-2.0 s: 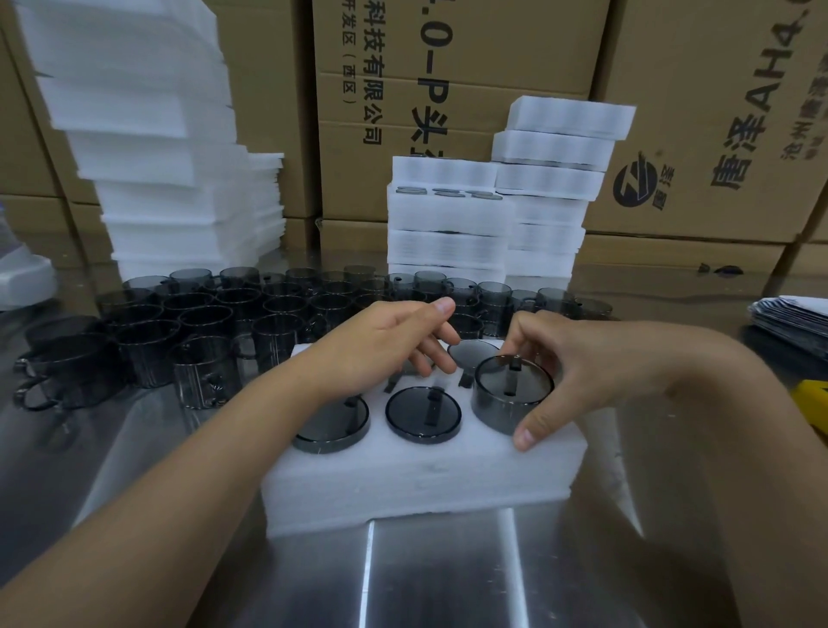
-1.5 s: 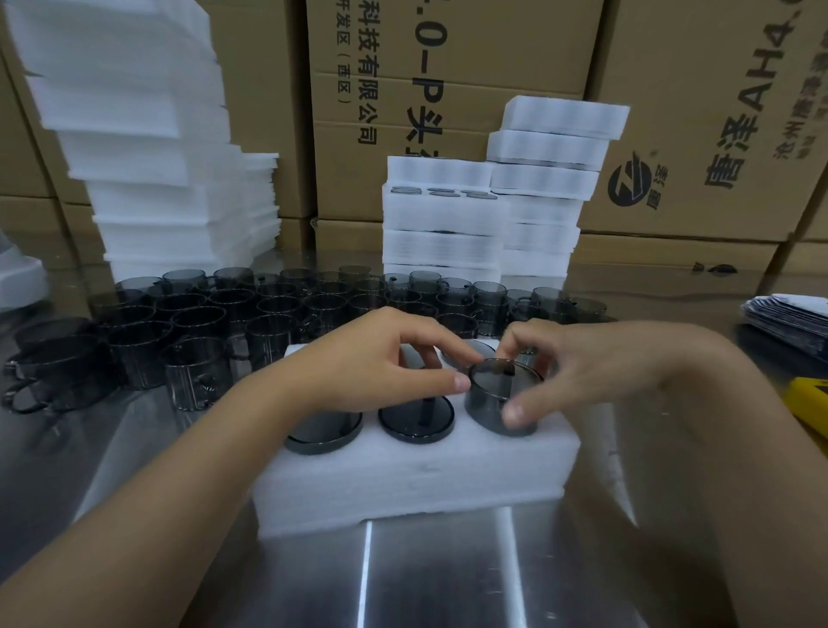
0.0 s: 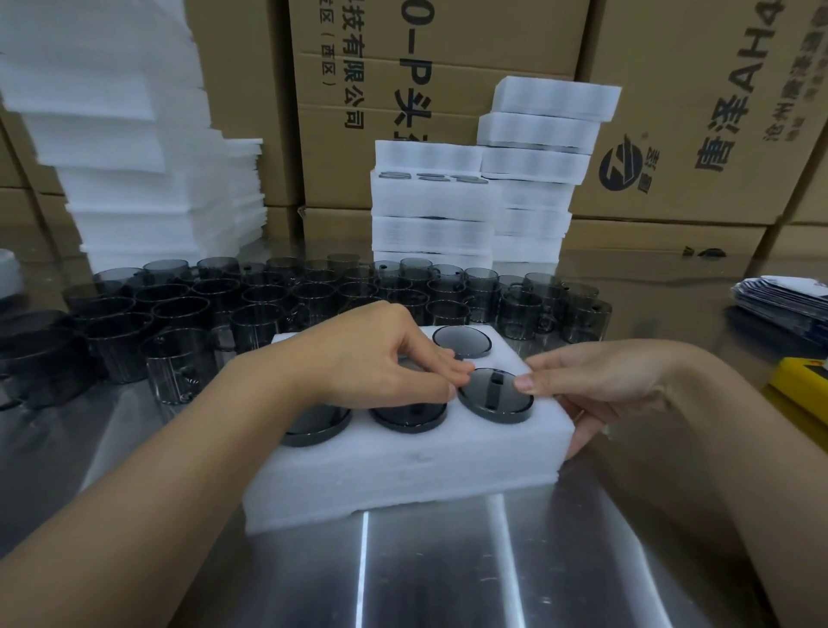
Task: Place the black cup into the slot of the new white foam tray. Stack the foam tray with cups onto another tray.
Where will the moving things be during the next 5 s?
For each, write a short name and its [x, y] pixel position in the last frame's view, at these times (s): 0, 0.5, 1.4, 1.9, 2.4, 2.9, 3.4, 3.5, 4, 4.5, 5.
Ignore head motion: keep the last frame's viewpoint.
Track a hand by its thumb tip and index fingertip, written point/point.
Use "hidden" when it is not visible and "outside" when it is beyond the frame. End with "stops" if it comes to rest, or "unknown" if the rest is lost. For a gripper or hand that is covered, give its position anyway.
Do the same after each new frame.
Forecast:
white foam tray with cups: [408, 438] [410, 439] [434, 355] [443, 134] [439, 157] stops
black translucent cup: [495, 395] [498, 394] [533, 322] [487, 114] [482, 116] [478, 118] [478, 118] [478, 118] hidden hidden hidden
white six-slot foam tray: outside outside outside outside outside outside outside outside [483, 185] [489, 301] [477, 365]
left hand: [451, 393]/[478, 382] [459, 392]/[480, 382] [320, 488]/[389, 361] [389, 133]/[425, 102] [397, 148]/[420, 126] [348, 140]/[378, 110] outside outside [414, 236]/[415, 164] [407, 376]/[394, 336] [314, 299]/[361, 328]
right hand: [514, 391]/[493, 406] [505, 396]/[490, 407] [537, 411]/[498, 352] [487, 147]/[473, 110] [479, 159]/[468, 132] [480, 199]/[483, 170] [461, 262]/[457, 252] [464, 261]/[458, 251] [552, 277]/[540, 284] [647, 228]/[556, 246] [564, 304]/[528, 321]

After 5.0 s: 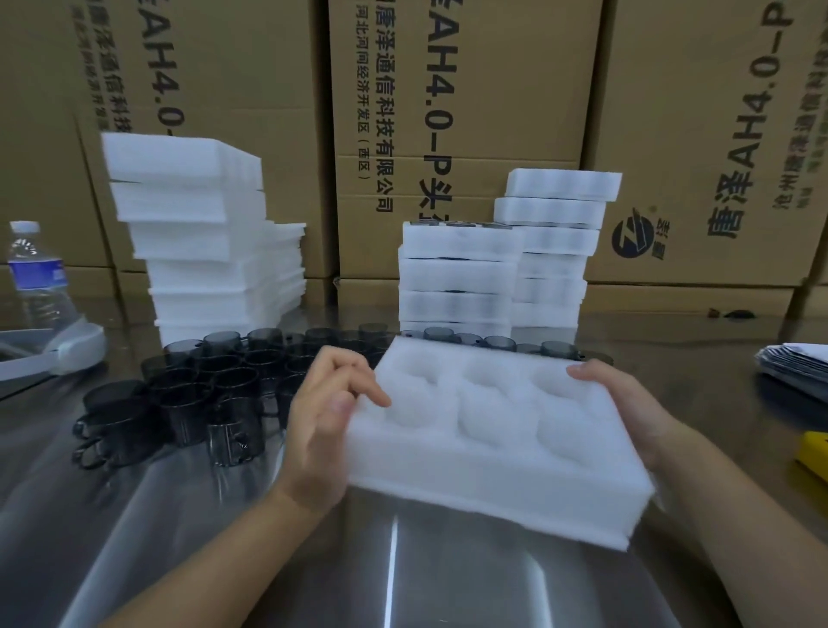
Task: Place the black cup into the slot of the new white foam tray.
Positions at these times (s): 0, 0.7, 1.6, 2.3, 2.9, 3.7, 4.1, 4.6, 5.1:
white six-slot foam tray: [494, 434] [474, 497] [479, 513] [543, 495] [539, 503] [516, 478] [501, 493] stops
black translucent cup: [116, 396] hidden hidden [314, 414] [333, 432] [373, 361] [498, 362] [476, 365] [491, 363]
black translucent cup: [126, 433] hidden [315, 451] [340, 436] stops
left hand: [350, 381]/[387, 406] [180, 383]/[129, 392] [294, 379]/[254, 378] [340, 377]/[329, 390] [384, 422]/[364, 445] [382, 349]/[385, 358] [502, 357]/[496, 361] [475, 348]/[464, 322] [477, 354]/[454, 356]
right hand: [567, 382]/[537, 395] [520, 432]/[525, 434] [521, 440]/[531, 439] [566, 422]/[557, 418] [566, 436]/[552, 429] [551, 418]/[541, 410] [537, 321]/[521, 337] [480, 323]/[454, 343] [484, 379]/[478, 333]

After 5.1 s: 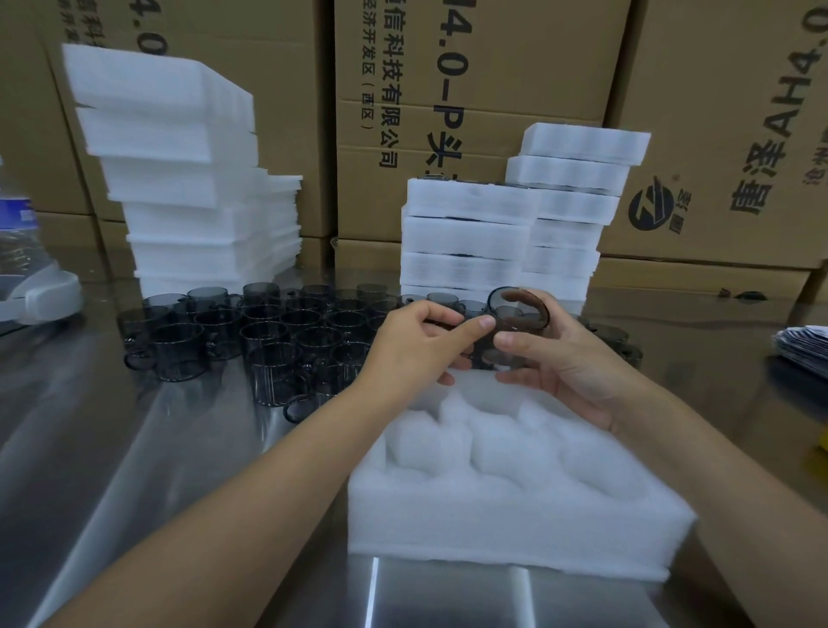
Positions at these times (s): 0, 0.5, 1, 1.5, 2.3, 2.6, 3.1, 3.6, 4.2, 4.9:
black translucent cup: [514, 326] [504, 327] [519, 333] [498, 324] [501, 335] [481, 334] [469, 312] [429, 349] [423, 372] [418, 382]
left hand: [491, 318]/[463, 321] [476, 325]/[470, 331] [489, 347]/[481, 345] [463, 316]/[466, 324] [485, 294]/[492, 310] [516, 356]/[519, 320] [463, 282]/[472, 292] [440, 356]/[453, 303] [422, 378]/[460, 326] [418, 401]/[453, 354]
right hand: [500, 345]/[493, 296] [496, 359]/[488, 296] [493, 362]/[490, 300] [520, 298]/[490, 299] [491, 346]/[490, 294] [472, 387]/[477, 303] [513, 327]/[507, 306] [507, 327]/[483, 330] [498, 340]/[472, 347] [492, 352]/[469, 356]

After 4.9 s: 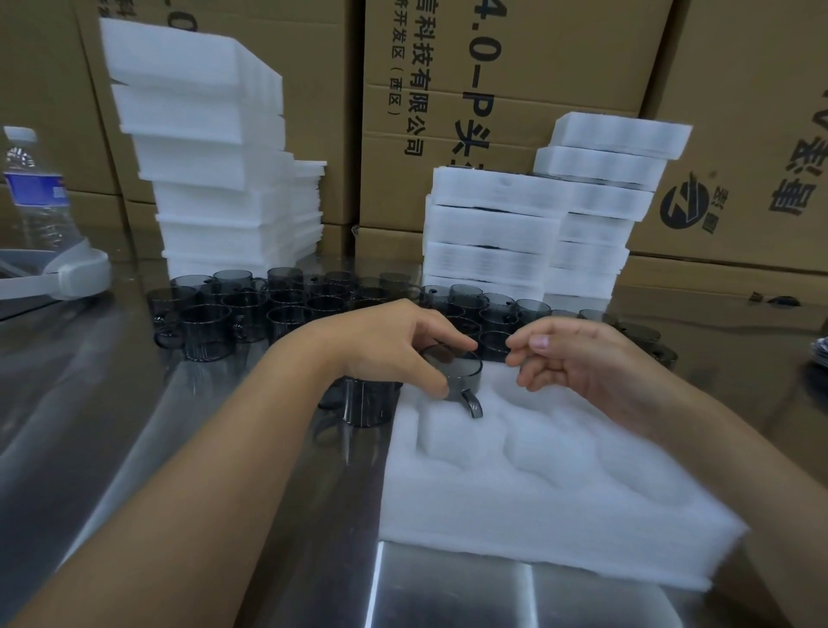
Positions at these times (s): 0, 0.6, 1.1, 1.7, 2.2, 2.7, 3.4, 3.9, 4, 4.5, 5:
black translucent cup: [370, 400] [370, 400] [367, 396] [443, 299] [520, 323] [530, 325] [531, 314] [527, 322] [526, 325] [537, 322] [536, 316]
left hand: [449, 393]/[485, 347] [456, 393]/[475, 361] [381, 403]/[364, 389] [435, 300]/[432, 307] [516, 349]/[511, 338] [527, 364]/[496, 271] [521, 337]/[503, 289] [522, 352]/[508, 302] [519, 356]/[508, 303] [526, 361]/[518, 299] [507, 325]/[494, 314]
right hand: [530, 346]/[506, 349] [502, 373]/[483, 366] [506, 364]/[490, 367] [514, 339]/[499, 344] [532, 309]/[513, 315] [550, 323]/[517, 312] [546, 305]/[528, 303] [541, 327]/[525, 301] [538, 333]/[524, 299] [556, 320]/[555, 298] [555, 302]/[556, 301]

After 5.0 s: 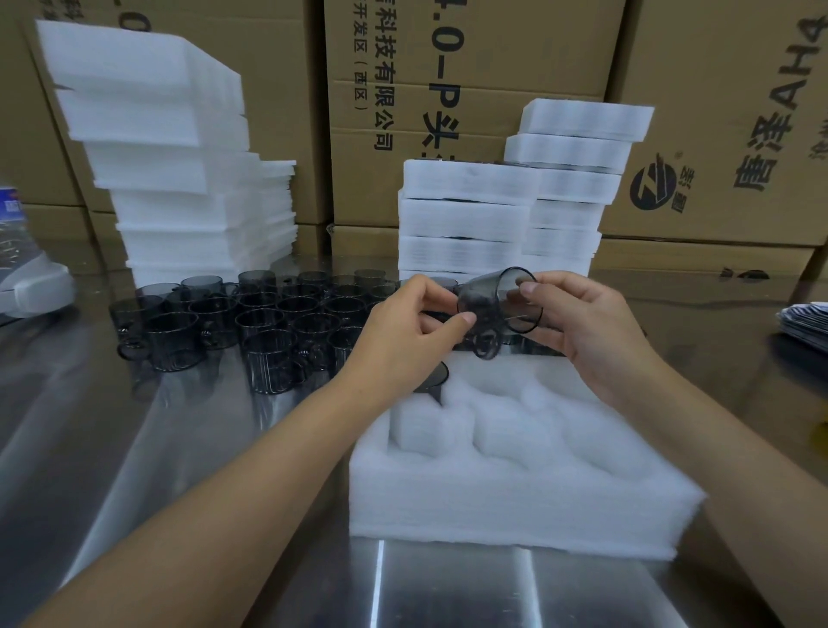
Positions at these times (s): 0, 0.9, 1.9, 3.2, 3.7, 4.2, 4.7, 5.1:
black translucent cup: [499, 303] [496, 358] [499, 365] [495, 378] stops
black translucent cup: hidden hidden [628, 336] [628, 336] [628, 336] [617, 347] [626, 334] [552, 272]
left hand: [472, 314]/[459, 303] [497, 373]/[493, 304] [493, 335]/[491, 334] [496, 376]/[504, 356] [491, 375]/[487, 342] [490, 374]/[488, 349] [489, 374]/[489, 352] [490, 371]/[484, 340]
right hand: [519, 288]/[520, 286] [496, 306]/[483, 319] [497, 309]/[496, 345] [505, 366]/[489, 356] [505, 325]/[506, 331] [610, 352]/[621, 332] [620, 327]/[628, 323] [562, 271]/[569, 270]

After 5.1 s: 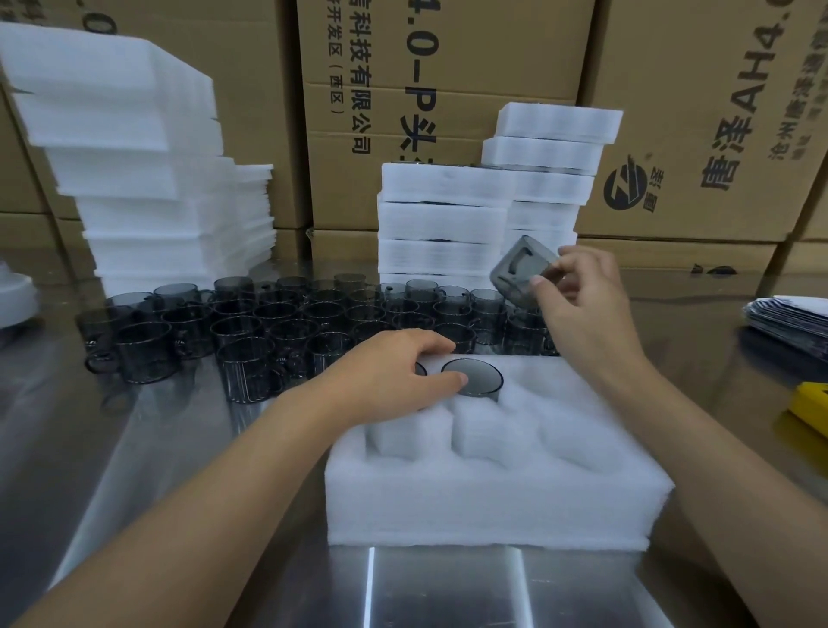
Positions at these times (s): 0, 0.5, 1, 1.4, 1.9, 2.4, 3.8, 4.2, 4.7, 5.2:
black translucent cup: [525, 273] [470, 302] [460, 313] [460, 315] [470, 324] [471, 316] [557, 353] [556, 361] [554, 369] [557, 379]
left hand: [468, 372]/[462, 342] [444, 316]/[449, 284] [443, 303]/[445, 297] [446, 311]/[434, 288] [449, 316]/[433, 309] [458, 322]/[447, 303] [437, 306]/[448, 314] [448, 322]/[457, 332] [489, 363]/[518, 337] [523, 419]/[553, 366]
right hand: [536, 271]/[543, 271] [487, 301]/[494, 304] [472, 328]/[488, 320] [469, 344]/[468, 264] [483, 352]/[447, 272] [454, 356]/[476, 289] [535, 354]/[516, 323] [542, 369]/[509, 333] [542, 395]/[504, 358] [537, 409]/[506, 373]

